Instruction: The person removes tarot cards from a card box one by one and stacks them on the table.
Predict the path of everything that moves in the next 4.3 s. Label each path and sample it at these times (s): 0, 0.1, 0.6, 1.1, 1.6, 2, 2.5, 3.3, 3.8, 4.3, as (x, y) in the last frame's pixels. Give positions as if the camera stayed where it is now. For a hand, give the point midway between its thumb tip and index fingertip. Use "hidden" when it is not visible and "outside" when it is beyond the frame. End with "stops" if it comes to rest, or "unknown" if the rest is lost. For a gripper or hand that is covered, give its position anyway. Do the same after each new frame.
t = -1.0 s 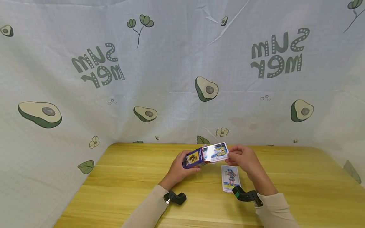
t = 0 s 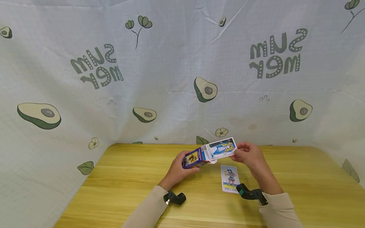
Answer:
tarot card with blonde figure in blue dress: (221, 149) (222, 149) (225, 150) (230, 155) (233, 159) (234, 164) (234, 171) (231, 176) (230, 178) (230, 179)
right hand: (242, 149) (243, 149) (247, 148) (249, 150) (249, 150) (247, 153) (244, 161) (243, 166) (241, 167) (241, 169)

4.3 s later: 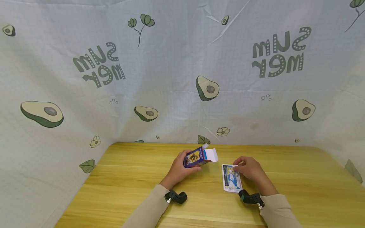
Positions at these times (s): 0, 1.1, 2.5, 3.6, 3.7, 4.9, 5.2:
right hand: (242, 169) (240, 161) (220, 156) (217, 161) (217, 162) (222, 158) (225, 157)

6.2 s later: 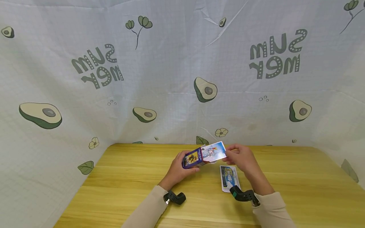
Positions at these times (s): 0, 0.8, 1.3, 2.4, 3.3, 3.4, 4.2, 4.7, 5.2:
tarot card with pale figure and blue sky: (214, 152) (220, 150) (222, 150) (234, 155) (234, 171) (233, 172) (230, 177) stops
right hand: (233, 152) (242, 149) (244, 149) (250, 148) (245, 161) (244, 163) (242, 168) stops

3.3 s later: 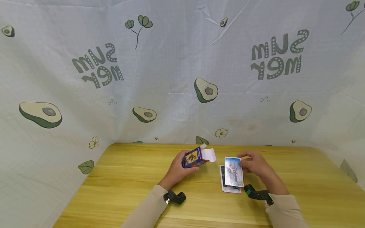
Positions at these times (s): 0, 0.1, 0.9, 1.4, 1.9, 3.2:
tarot card with pale figure and blue sky: (234, 172) (233, 173) (230, 178) stops
left hand: (202, 160) (202, 161) (202, 161) (202, 161) (202, 161) (195, 160)
right hand: (246, 162) (245, 164) (242, 169) (241, 170) (241, 171) (245, 165)

